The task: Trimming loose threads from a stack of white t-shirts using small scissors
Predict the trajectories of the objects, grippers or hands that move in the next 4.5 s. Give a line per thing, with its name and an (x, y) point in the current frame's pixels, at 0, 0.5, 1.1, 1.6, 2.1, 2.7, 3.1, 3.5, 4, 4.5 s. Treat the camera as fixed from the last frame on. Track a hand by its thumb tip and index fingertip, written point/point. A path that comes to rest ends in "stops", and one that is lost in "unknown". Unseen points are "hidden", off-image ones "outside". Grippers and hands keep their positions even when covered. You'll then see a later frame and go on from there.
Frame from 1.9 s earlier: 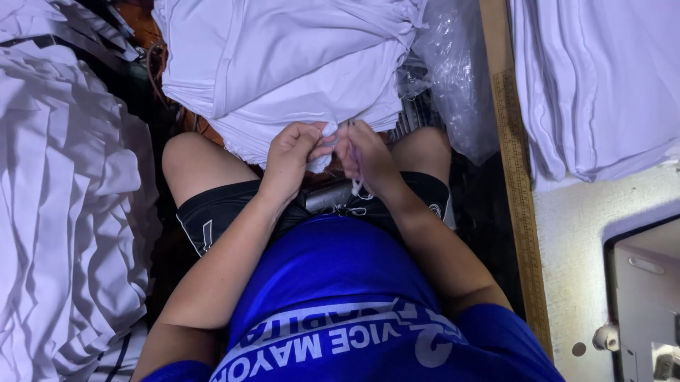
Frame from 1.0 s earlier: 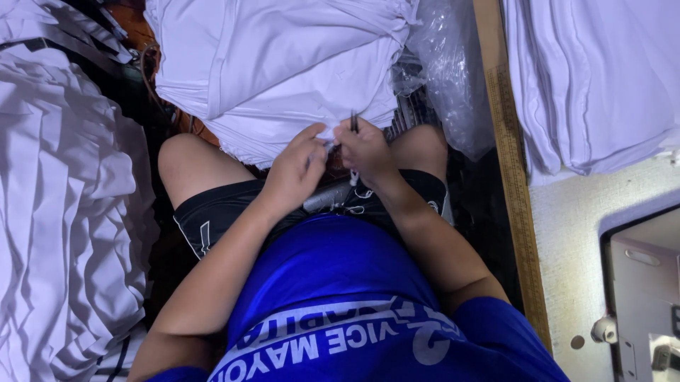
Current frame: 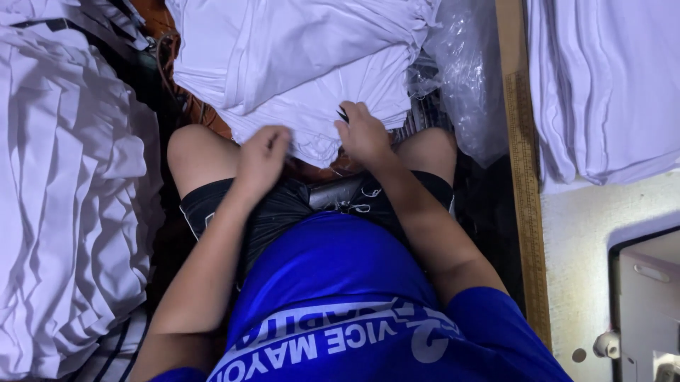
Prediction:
pink thread snips with black blades: (350, 122) (350, 79) (347, 112) (350, 117) (344, 108) (346, 121) (352, 120) (342, 120) (340, 158) (340, 106)
white t-shirt: (324, 95) (328, 83) (331, 71) stops
left hand: (287, 134)/(291, 132) (346, 118)/(341, 127) (320, 102)/(320, 111) (313, 91)/(312, 102) (313, 95)/(314, 103) (313, 100)/(314, 109) (307, 93)/(308, 99) (307, 96)/(308, 102) (306, 92)/(308, 98) (319, 96)/(326, 99)
right hand: (338, 120)/(343, 105) (336, 92)/(337, 90) (332, 108)/(333, 106) (340, 117)/(342, 109) (336, 108)/(336, 107) (333, 118)/(328, 124) (343, 120)/(348, 106) (331, 125)/(338, 110) (332, 167)/(332, 151) (319, 113)/(328, 102)

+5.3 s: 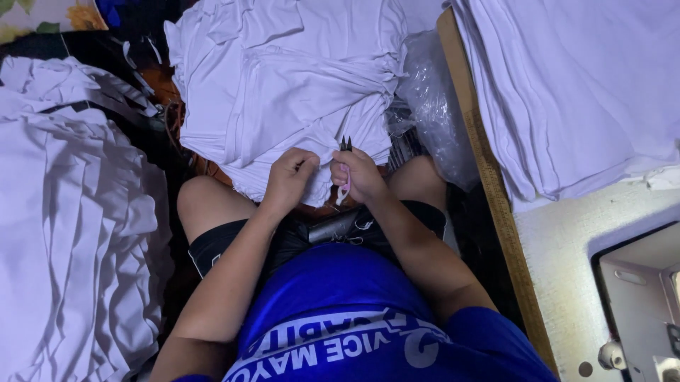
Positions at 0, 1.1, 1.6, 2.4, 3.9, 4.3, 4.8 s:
pink thread snips with black blades: (345, 168) (341, 185) (346, 168) (320, 169) (332, 165) (325, 163) (324, 166)
white t-shirt: (317, 122) (326, 121) (322, 120) (294, 106) hidden hidden hidden
left hand: (315, 159)/(320, 162) (320, 165)/(324, 173) (320, 172)/(322, 179) (259, 116)/(262, 115) (299, 151)/(305, 158) stops
right hand: (332, 154)/(340, 160) (333, 161)/(327, 184) (331, 159)/(333, 163) (313, 170)/(316, 168) (323, 168)/(325, 158) (315, 166)/(318, 157) (315, 169)/(318, 157)

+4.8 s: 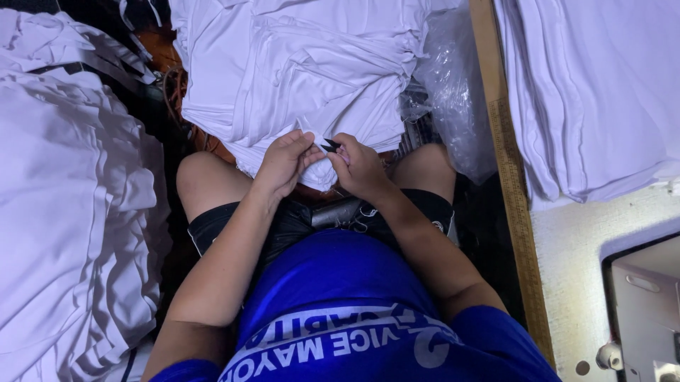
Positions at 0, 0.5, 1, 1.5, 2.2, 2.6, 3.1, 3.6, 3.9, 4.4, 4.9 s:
pink thread snips with black blades: (339, 151) (347, 148) (339, 147) (344, 145) (352, 150) (356, 153) (356, 153) (353, 162) (355, 159) stops
left hand: (311, 137)/(317, 142) (313, 134)/(317, 140) (312, 134)/(316, 139) (319, 131)/(323, 138) (322, 145)/(327, 139) (340, 145)/(337, 140) (341, 150)/(330, 145) (333, 146)/(331, 149) (326, 148)/(333, 146) (340, 151)/(338, 149) (329, 145)/(335, 148)
right hand: (329, 153)/(333, 140) (339, 149)/(341, 139) (328, 151)/(335, 138) (331, 143)/(336, 131) (340, 133)/(346, 143) (344, 135)/(345, 144) (343, 136)/(345, 142) (342, 142)/(342, 147) (343, 140)/(344, 146) stops

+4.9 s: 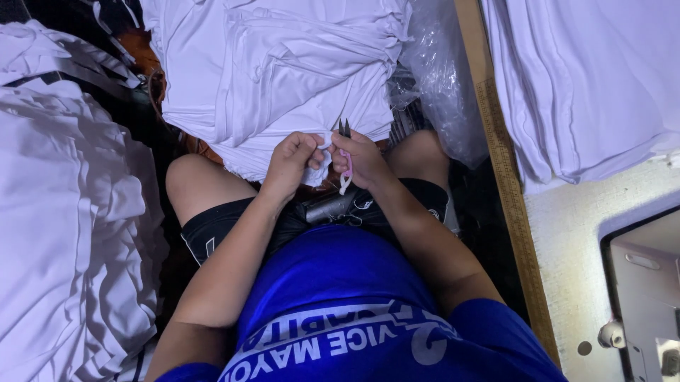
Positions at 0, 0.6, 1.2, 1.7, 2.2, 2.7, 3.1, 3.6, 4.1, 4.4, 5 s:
pink thread snips with black blades: (345, 153) (344, 154) (342, 152) (333, 148) (345, 140) (305, 155) (334, 154) (348, 146) (331, 163) (344, 157) (333, 160)
white t-shirt: (319, 100) (317, 100) (316, 102) (316, 103) (316, 103) (286, 64) hidden hidden hidden hidden hidden
left hand: (313, 140)/(319, 143) (314, 136)/(327, 153) (314, 142)/(309, 152) (315, 144)/(311, 153) (312, 134)/(311, 146) (238, 43)/(244, 32) (307, 175)/(305, 153) (307, 148)/(302, 162) (315, 158)/(311, 174) (314, 154)/(313, 164) (314, 157)/(317, 165)
right hand: (332, 135)/(332, 141) (331, 139)/(332, 145) (334, 159)/(340, 143) (327, 149)/(330, 142) (336, 135)/(333, 136) (305, 161)/(309, 154) (322, 159)/(320, 162) (336, 144)/(332, 142) (322, 158)/(316, 156) (340, 154)/(335, 149) (321, 165)/(325, 155)

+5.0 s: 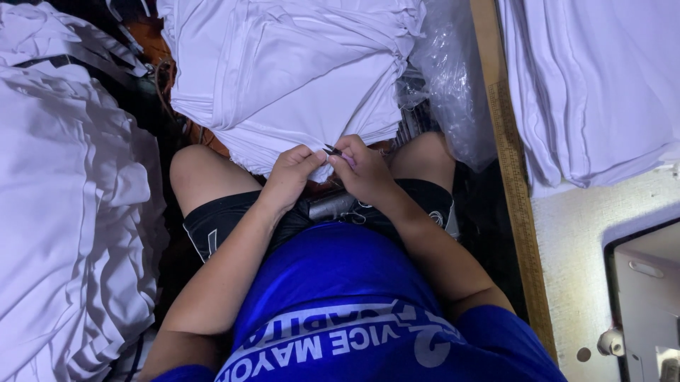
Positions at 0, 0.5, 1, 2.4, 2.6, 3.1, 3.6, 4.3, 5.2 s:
pink thread snips with black blades: (342, 156) (351, 153) (330, 144) (353, 142) (330, 128) (339, 132) (351, 148) (357, 148) (347, 171)
white t-shirt: (319, 102) (322, 82) (320, 90) (323, 88) (321, 89) (318, 93) (315, 101) (318, 97) (321, 98)
left hand: (324, 152)/(326, 160) (291, 81)/(287, 93) (303, 112)/(300, 123) (301, 109)/(299, 120) (302, 118)/(305, 128) (308, 122)/(325, 122) (330, 154)/(313, 130) (315, 136)/(324, 139) (329, 152)/(330, 164)
right hand: (329, 160)/(335, 150) (333, 151)/(342, 145) (321, 136)/(315, 124) (338, 145)/(341, 136) (314, 131)/(322, 123) (326, 131)/(327, 132) (335, 127)/(335, 133) (345, 125)/(342, 137) (339, 145)/(332, 161)

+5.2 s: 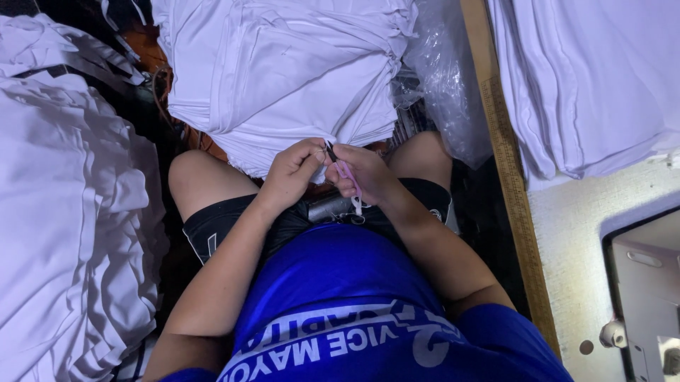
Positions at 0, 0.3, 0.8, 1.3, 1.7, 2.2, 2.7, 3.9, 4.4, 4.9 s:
pink thread snips with black blades: (342, 170) (345, 172) (350, 130) (353, 132) (317, 159) (325, 127) (342, 146) (338, 152) (327, 152) (332, 158)
white t-shirt: (314, 100) (315, 100) (313, 97) (313, 96) (282, 63) hidden hidden hidden hidden hidden
left hand: (323, 151)/(325, 163) (323, 153)/(325, 164) (310, 165)/(298, 193) (328, 146)/(327, 139) (214, 31)/(196, 9) (326, 165)/(318, 167) (308, 142)/(313, 152) (302, 144)/(303, 160) (306, 145)/(308, 163) (295, 136)/(296, 143)
right hand: (333, 145)/(326, 161) (332, 148)/(330, 163) (334, 132)/(336, 138) (333, 122)/(335, 133) (307, 165)/(315, 150) (316, 132)/(320, 138) (324, 153)/(324, 142) (334, 156)/(334, 147) (317, 157)/(321, 149) (312, 163)/(326, 150)

